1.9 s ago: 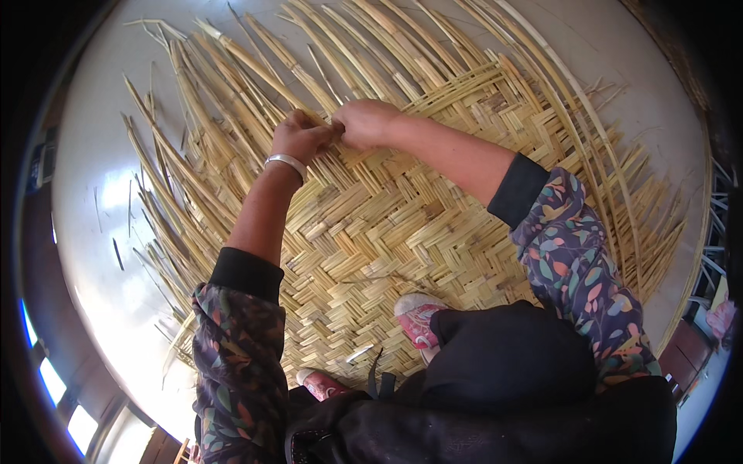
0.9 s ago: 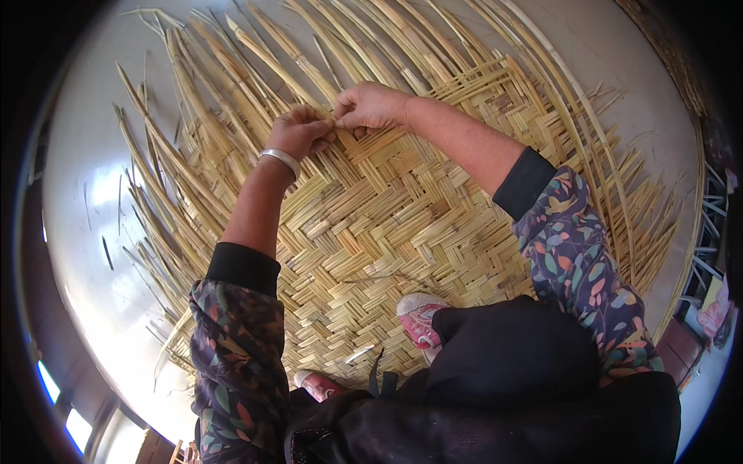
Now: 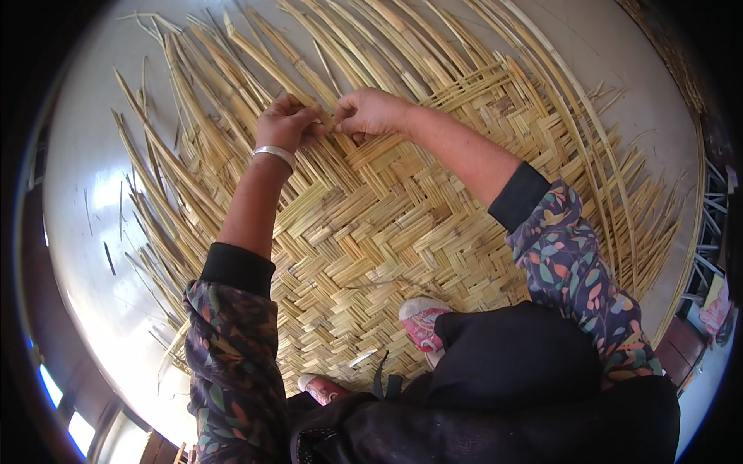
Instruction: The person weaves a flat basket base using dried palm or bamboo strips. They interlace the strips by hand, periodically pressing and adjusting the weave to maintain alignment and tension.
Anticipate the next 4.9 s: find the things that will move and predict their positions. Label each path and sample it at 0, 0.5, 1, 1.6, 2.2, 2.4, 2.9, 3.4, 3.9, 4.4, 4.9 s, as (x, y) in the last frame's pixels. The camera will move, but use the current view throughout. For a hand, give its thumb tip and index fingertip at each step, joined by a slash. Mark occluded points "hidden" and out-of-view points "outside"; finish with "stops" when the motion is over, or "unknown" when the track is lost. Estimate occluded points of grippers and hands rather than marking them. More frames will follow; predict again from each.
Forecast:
bundle of thin split reed strips: (447, 93) (446, 96) (441, 107) (371, 63) (449, 97) (390, 86) (334, 72) (315, 70) (336, 56) (395, 44) (383, 41)
long flat reed strip bunch: hidden hidden hidden hidden hidden hidden (332, 51) (327, 36) (348, 25) (346, 23) (344, 9)
left hand: (319, 108)/(314, 106) (308, 132)/(299, 126) (370, 147)/(366, 136) (368, 139)/(355, 145) (378, 150)/(366, 152) (373, 144)/(362, 147) (359, 142)/(349, 151) (350, 138)/(345, 149) (361, 136)/(352, 141) (345, 126)/(351, 139) (354, 133)/(353, 137)
right hand: (338, 133)/(337, 129) (333, 129)/(340, 129) (424, 129)/(423, 140) (374, 90)/(369, 90) (402, 125)/(399, 130) (376, 98)/(379, 96) (354, 117)/(363, 114) (351, 119)/(354, 111) (363, 125)/(358, 122) (359, 113)/(354, 112) (360, 116)/(351, 108)

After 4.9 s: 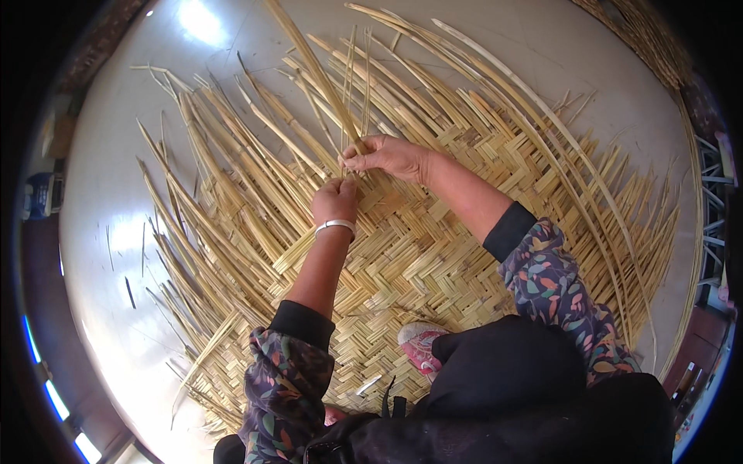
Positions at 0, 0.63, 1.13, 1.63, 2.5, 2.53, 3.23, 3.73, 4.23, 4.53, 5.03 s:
bundle of thin split reed strips: (360, 99) (438, 128) (419, 138) (424, 130) (424, 129) (424, 128) (434, 139) (429, 134) (425, 124) (427, 129) (423, 124)
long flat reed strip bunch: (319, 79) (332, 117) stops
left hand: (347, 181)/(347, 184) (354, 188)/(352, 177) (321, 236)/(310, 217) (319, 229)/(313, 227) (318, 227)/(318, 218) (316, 227)/(318, 218) (321, 227)/(321, 226) (321, 223)/(317, 223) (321, 223)/(319, 224) (321, 223)/(317, 223) (319, 223)/(319, 217)
right hand: (347, 165)/(340, 159) (392, 153)/(391, 148) (406, 163)/(404, 154) (389, 161)/(381, 140) (376, 151)/(397, 143) (378, 150)/(398, 143) (396, 161)/(415, 159) (395, 157)/(405, 150) (388, 157)/(400, 144) (393, 159)/(399, 151) (391, 155)/(395, 146)

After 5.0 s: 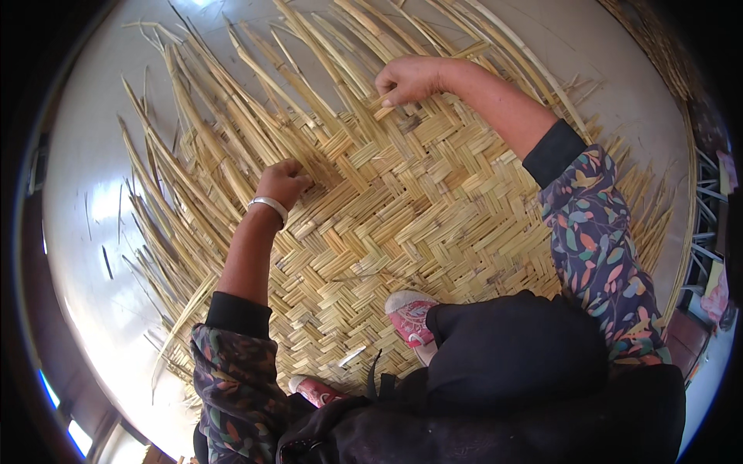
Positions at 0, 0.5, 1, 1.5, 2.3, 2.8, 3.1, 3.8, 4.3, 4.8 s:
bundle of thin split reed strips: (427, 81) (432, 85) (433, 96) (433, 96) (438, 93) (436, 87) (436, 91) (418, 80) (370, 64) (353, 67)
left hand: (306, 180)/(305, 173) (307, 179)/(306, 173) (329, 180)/(313, 153) (351, 185)/(339, 159) (347, 184)/(345, 163) (384, 125)/(382, 100) (389, 119)/(381, 114) (399, 114)/(381, 120) (384, 104)/(376, 116) (381, 101)/(376, 114)
right hand: (391, 110)/(395, 102) (389, 114)/(401, 107) (394, 121)/(407, 115) (388, 122)/(405, 116) (402, 107)/(413, 96) (457, 76)/(454, 87) (451, 74)/(449, 84) (432, 57)/(425, 66) (387, 76)/(384, 77) (369, 76)/(381, 68)

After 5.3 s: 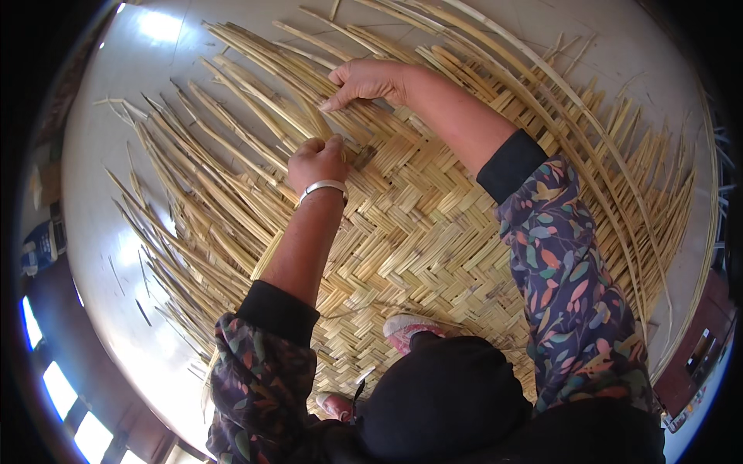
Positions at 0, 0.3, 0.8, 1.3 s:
bundle of thin split reed strips: (302, 107) (334, 80) (344, 77) (334, 78)
narrow reed strip: (334, 50) (334, 50) (334, 50) (335, 18)
right hand: (322, 113)/(323, 103) (320, 98)/(317, 95) (377, 64)/(378, 43) (334, 52)/(340, 47)

